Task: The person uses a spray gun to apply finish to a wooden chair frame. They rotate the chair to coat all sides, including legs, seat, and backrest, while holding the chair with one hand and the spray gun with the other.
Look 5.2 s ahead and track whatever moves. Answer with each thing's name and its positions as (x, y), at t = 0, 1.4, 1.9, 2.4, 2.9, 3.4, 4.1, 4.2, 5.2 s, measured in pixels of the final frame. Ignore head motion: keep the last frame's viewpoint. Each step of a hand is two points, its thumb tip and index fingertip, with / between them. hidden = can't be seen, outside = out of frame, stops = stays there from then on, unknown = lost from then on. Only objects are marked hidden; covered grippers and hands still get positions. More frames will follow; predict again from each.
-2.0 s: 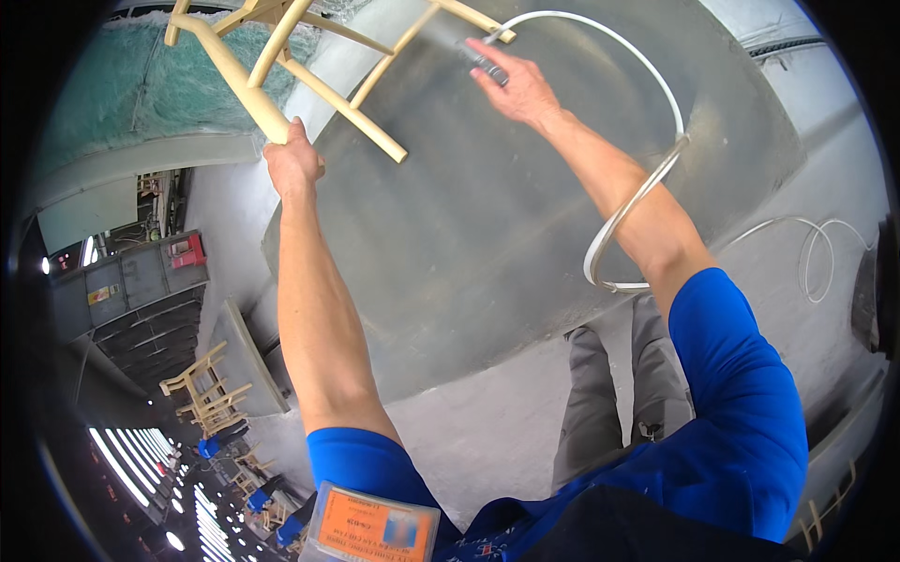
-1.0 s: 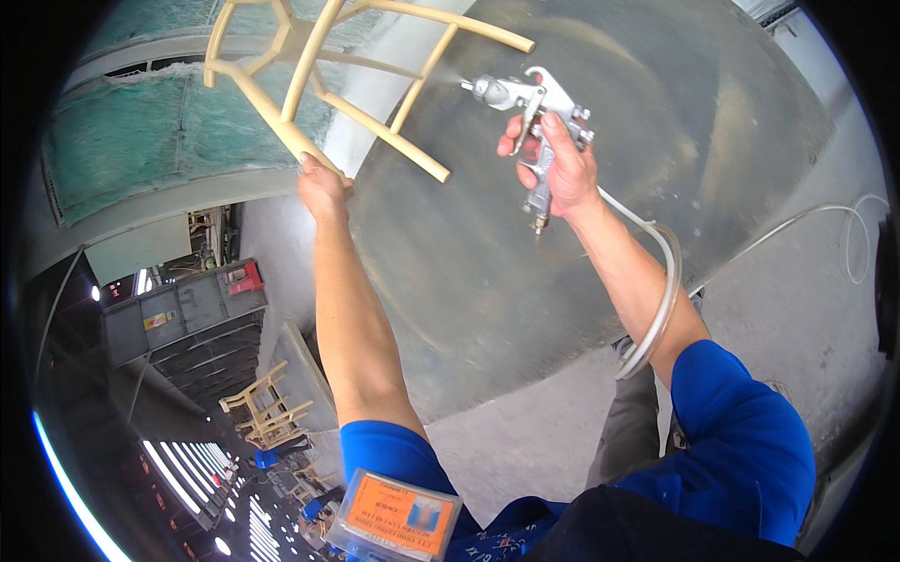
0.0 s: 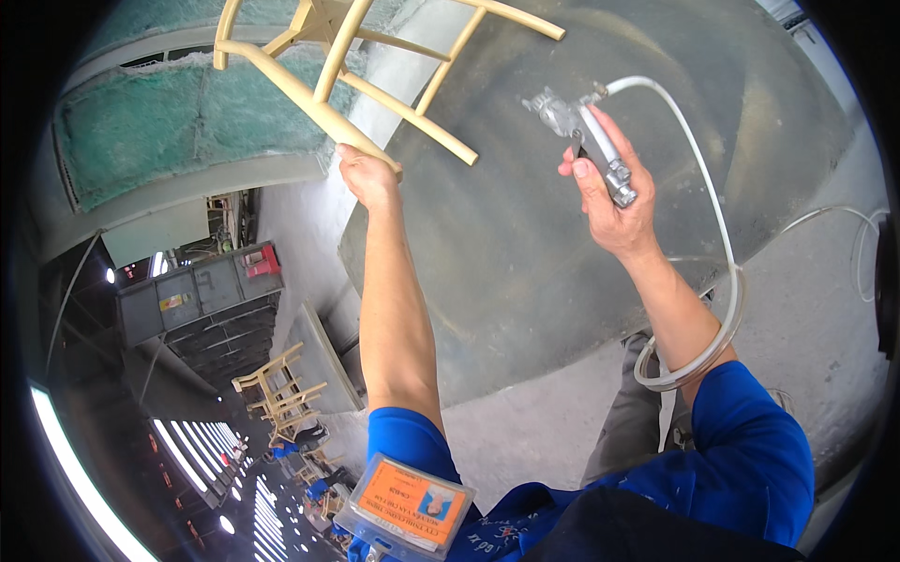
wooden chair frame: (359, 53) (368, 37) (377, 17) (370, 12) (375, 20) (372, 10) outside outside outside
silver spray gun: (584, 138) (623, 192) (560, 10) (637, 71) outside outside (605, 50) (585, 28) outside
white spray hose: (734, 274) (701, 339) (677, 148) (750, 208) (656, 51) (652, 49) (823, 186) (837, 185) (796, 57)
left hand: (335, 146)/(367, 151) (384, 129)/(396, 141) (402, 155)/(411, 162) (389, 145)/(402, 157) (395, 146)/(409, 155) (397, 146)/(410, 155) (396, 125)/(407, 137) (403, 125)/(410, 137) (475, 132)/(461, 141)
right hand: (578, 162)/(590, 106) (612, 185)/(618, 173) outside (629, 68)/(633, 52) outside outside (605, 79)/(605, 18) (585, 61)/outside outside

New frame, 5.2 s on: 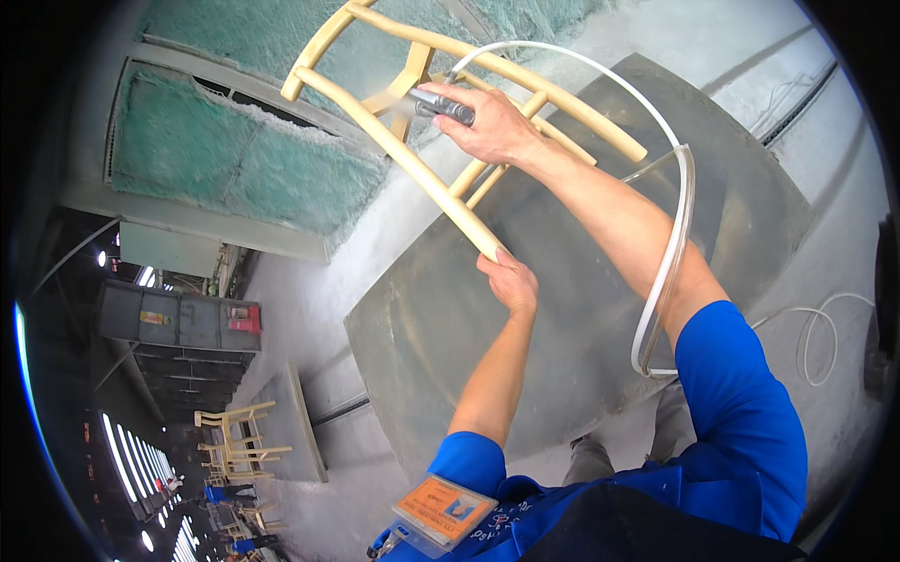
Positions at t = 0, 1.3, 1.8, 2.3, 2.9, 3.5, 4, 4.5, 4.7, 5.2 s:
wooden chair frame: (439, 126) (453, 89) (441, 103) (441, 115) (453, 112) (477, 97) (486, 101) (517, 105) (529, 112) (534, 122)
silver spray gun: (442, 105) outside (417, 53) (300, 85) (583, 202) (823, 304) (753, 177) (813, 161) (854, 236) (850, 314)
white spray hose: (685, 204) (699, 79) (695, 51) outside (810, 323) hidden hidden hidden hidden hidden
left hand: (500, 249)/(487, 253) (535, 270)/(513, 275) (537, 244)/(517, 252) (549, 220)/(527, 229) (549, 206)/(522, 215) (534, 221)/(505, 230) (541, 236)/(509, 242) (577, 261)/(549, 268) (595, 277)/(570, 283) (625, 307)/(613, 315)
right hand: (443, 118)/(427, 88) outside (417, 67)/(387, 36) (307, 98)/(278, 87) (585, 221)/(566, 169) (813, 321)/(817, 273) (745, 200)/(724, 128) (803, 187)/(784, 123) (846, 253)/(836, 196) (846, 334)/(847, 290)

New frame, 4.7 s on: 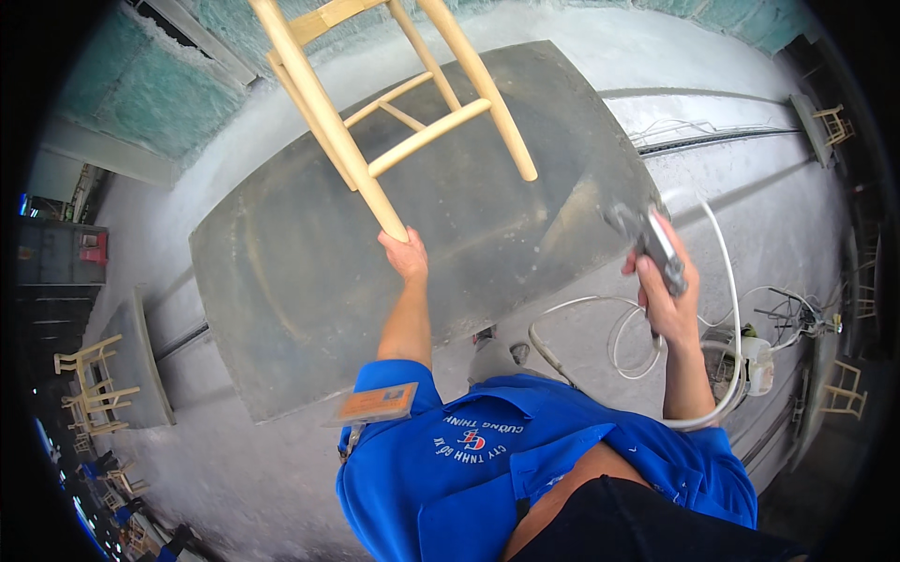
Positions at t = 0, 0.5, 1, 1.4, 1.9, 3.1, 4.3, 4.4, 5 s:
wooden chair frame: (387, 77) (390, 84) (371, 71) (357, 77) (360, 69) (434, 73) stops
silver spray gun: (652, 250) (645, 310) (493, 139) (462, 125) (480, 138) (697, 278) (592, 99) (590, 84) (625, 49)
white spray hose: (737, 358) (715, 384) (673, 260) (648, 237) (626, 262) (693, 393) (655, 202) (673, 205) (719, 191)
left hand: (410, 228)/(387, 230) (436, 259)/(425, 264) (432, 255)/(424, 259) (437, 255)/(428, 259) (441, 253)/(430, 257) (548, 367)/(558, 368) (656, 304)/(648, 310) (668, 301)/(659, 309) (685, 282)/(673, 287)
right hand: (637, 260)/(645, 216) (635, 324)/(648, 291) (490, 152)/(487, 113) (452, 131)/(448, 96) (467, 145)/(472, 118) (701, 272)/(691, 249) (584, 90)/(578, 92) (584, 78)/(577, 81) (625, 41)/(611, 44)

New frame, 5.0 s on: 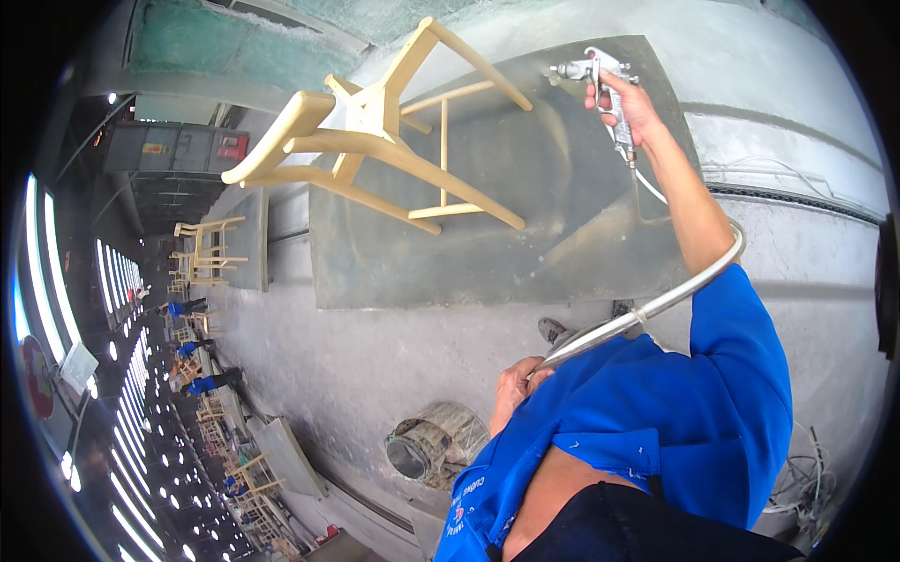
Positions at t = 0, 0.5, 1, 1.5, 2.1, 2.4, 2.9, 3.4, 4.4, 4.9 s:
silver spray gun: (605, 81) (593, 81) (598, 90) (620, 227) (598, 247) (602, 265) (575, 305) (487, 325) (494, 325) (398, 309)
white spray hose: (661, 302) (670, 301) (669, 305) (615, 325) (525, 410) (504, 423) (511, 404) (429, 419) (414, 383) (410, 399)
left hand: (552, 371)/(546, 366) (555, 364)/(547, 356) (541, 365)/(537, 360) (488, 367)/(485, 360) (448, 357)/(450, 346) (435, 373)/(435, 364) (411, 396)/(411, 389) (366, 386)/(369, 382) (348, 352)/(349, 346) (349, 342)/(352, 337)
right hand: (599, 70)/(586, 74) (586, 71)/(575, 79) (598, 78)/(575, 73) (613, 214)/(608, 221) (612, 246)/(599, 220) (622, 275)/(603, 249) (572, 297)/(570, 294) (485, 324)/(488, 312) (486, 318)/(505, 316) (396, 313)/(398, 295)

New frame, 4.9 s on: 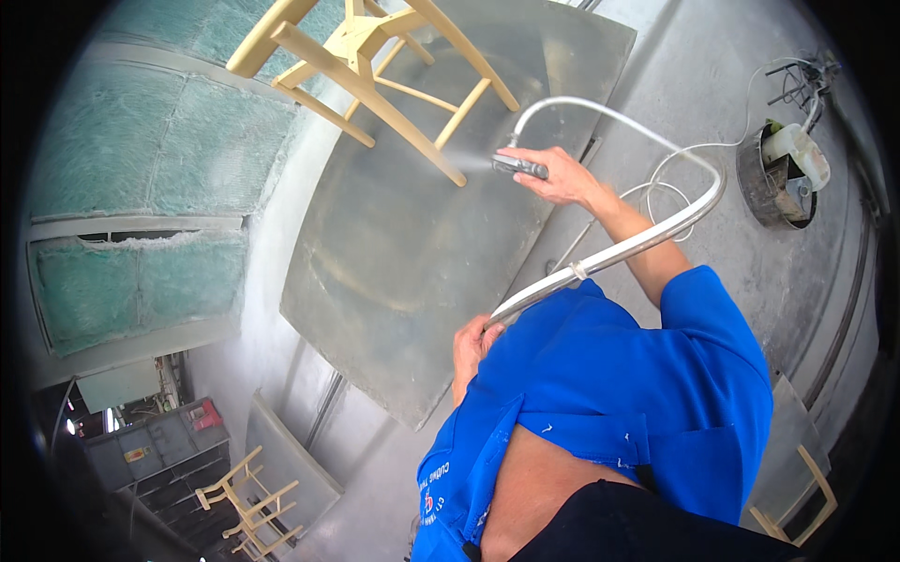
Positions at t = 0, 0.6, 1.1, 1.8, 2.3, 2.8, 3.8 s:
silver spray gun: (519, 166) (560, 98) (559, 96) (548, 158) (498, 221) (428, 200) (223, 18)
white spray hose: (633, 244) (575, 302) (582, 281) (568, 276) (555, 304) (557, 362) (523, 418)
left hand: (501, 326)/(496, 320) (464, 339)/(460, 332) (471, 327)/(467, 321) (463, 342)/(459, 338) (435, 376)/(432, 372) (416, 366)/(414, 358) (414, 380)/(411, 369)
right hand: (521, 175)/(504, 150) (558, 93)/(547, 91) (554, 85)/(545, 85) (545, 146)/(537, 151) (498, 224)/(491, 208) (443, 217)/(414, 189) (199, 55)/(223, 22)

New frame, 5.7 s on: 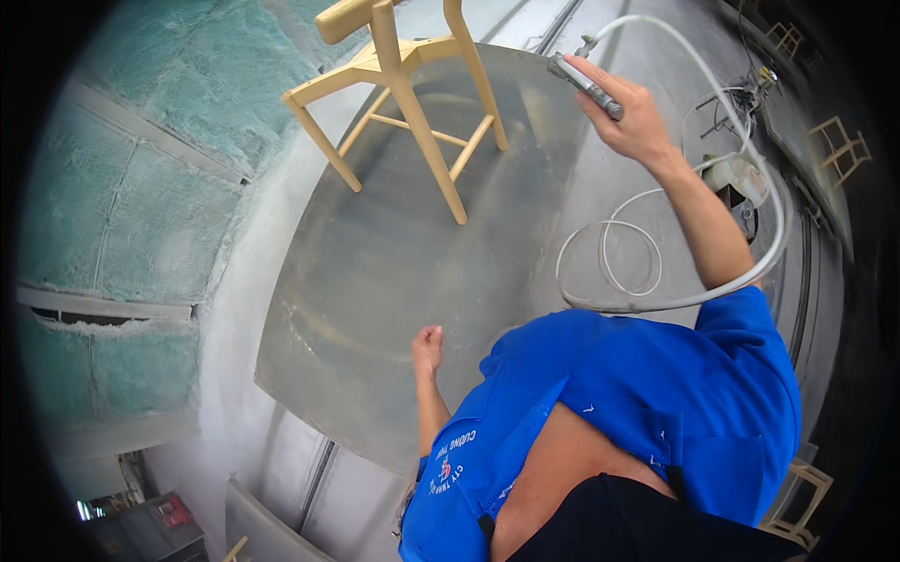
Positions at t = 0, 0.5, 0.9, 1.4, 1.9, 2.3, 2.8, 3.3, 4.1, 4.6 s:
wooden chair frame: (401, 84) (401, 84) (401, 84) (387, 89) (371, 106) (354, 168) (378, 208) (382, 194) (404, 140) (412, 72)
silver spray gun: (586, 84) (576, 140) (566, 180) (650, 206) (637, 199) (604, 166) (564, 179) (529, 221) (607, 155) (621, 71)
white spray hose: (766, 260) (734, 265) (739, 193) (751, 233) (735, 207) (704, 141) (699, 172) (706, 198) (715, 190) (702, 118)
left hand: (439, 328)/(440, 330) (369, 293)/(371, 293) (324, 169)/(320, 169) (286, 102)/(287, 97) (262, 158)/(264, 147) (308, 318)/(291, 296) (414, 342)/(400, 335) (418, 312)/(408, 306) (490, 236)/(482, 229) (498, 79)/(491, 73)
right hand: (585, 91)/(573, 51) (566, 150)/(557, 114) (570, 194)/(548, 167) (648, 219)/(642, 188) (640, 211)/(628, 184) (609, 177)/(590, 154) (566, 191)/(547, 167) (532, 233)/(506, 211) (603, 162)/(591, 139) (617, 75)/(608, 61)

